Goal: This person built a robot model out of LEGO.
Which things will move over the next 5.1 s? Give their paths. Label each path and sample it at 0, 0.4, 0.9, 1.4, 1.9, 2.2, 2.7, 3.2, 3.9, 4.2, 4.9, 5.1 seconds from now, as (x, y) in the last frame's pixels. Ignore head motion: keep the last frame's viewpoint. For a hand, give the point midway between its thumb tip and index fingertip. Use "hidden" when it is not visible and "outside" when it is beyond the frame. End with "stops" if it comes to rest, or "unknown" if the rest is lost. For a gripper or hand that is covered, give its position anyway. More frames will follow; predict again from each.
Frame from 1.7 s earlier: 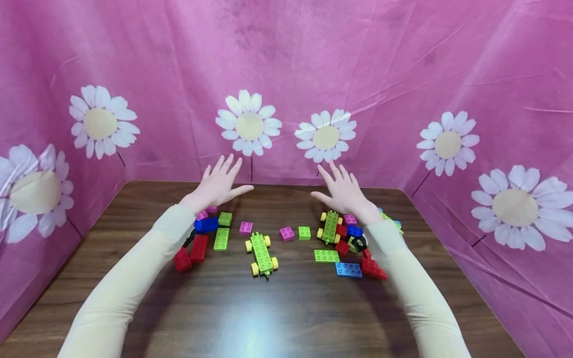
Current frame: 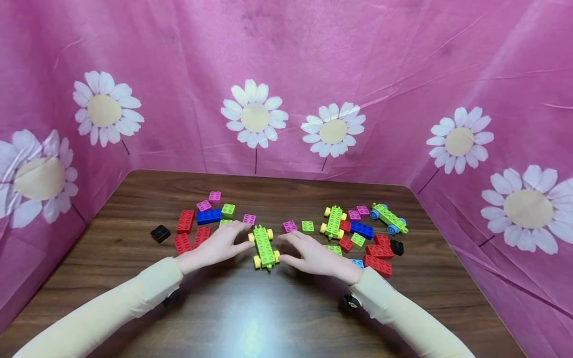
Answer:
right hand: (283, 251) (280, 256) (280, 262) (279, 267) (278, 271) (278, 271) (280, 264) (293, 231) stops

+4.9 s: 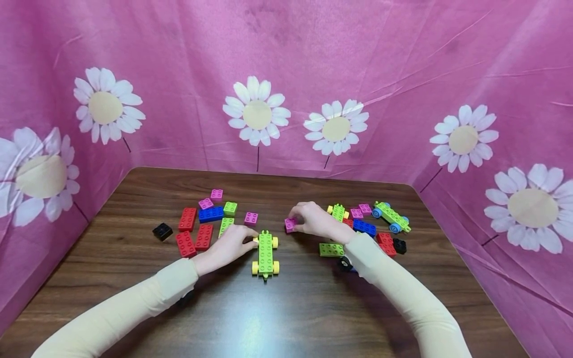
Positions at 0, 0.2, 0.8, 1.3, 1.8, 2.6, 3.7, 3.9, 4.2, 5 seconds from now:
small pink square LEGO brick: (290, 226) (289, 224) (281, 230) (274, 239) (271, 241) (269, 241) stops
right hand: (296, 225) (295, 226) (285, 233) (278, 242) (274, 245) (271, 245) stops

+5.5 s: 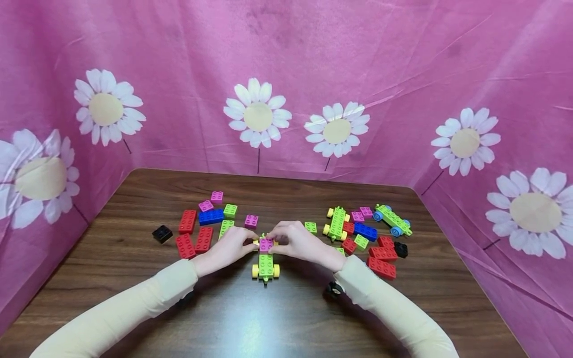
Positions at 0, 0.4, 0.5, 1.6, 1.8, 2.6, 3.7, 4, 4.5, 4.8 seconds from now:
left hand: (264, 246) (264, 246) (264, 246) (264, 246) (264, 246) (249, 230) (238, 235) stops

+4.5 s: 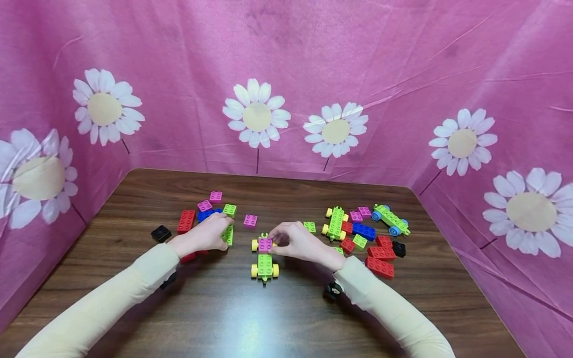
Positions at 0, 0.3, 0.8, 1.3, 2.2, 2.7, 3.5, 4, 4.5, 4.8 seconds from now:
lime green rectangular LEGO plate: (228, 234) (229, 234) (233, 233) (244, 237) (262, 248) (264, 250) stops
left hand: (234, 237) (235, 236) (240, 235) (253, 239) (271, 250) stops

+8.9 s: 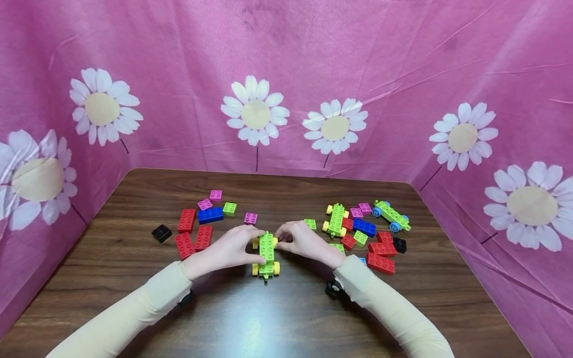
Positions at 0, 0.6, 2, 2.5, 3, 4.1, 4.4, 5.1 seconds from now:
right hand: (279, 245) (280, 244) (280, 245) (280, 245) (283, 241) (351, 229) (354, 238) (353, 243)

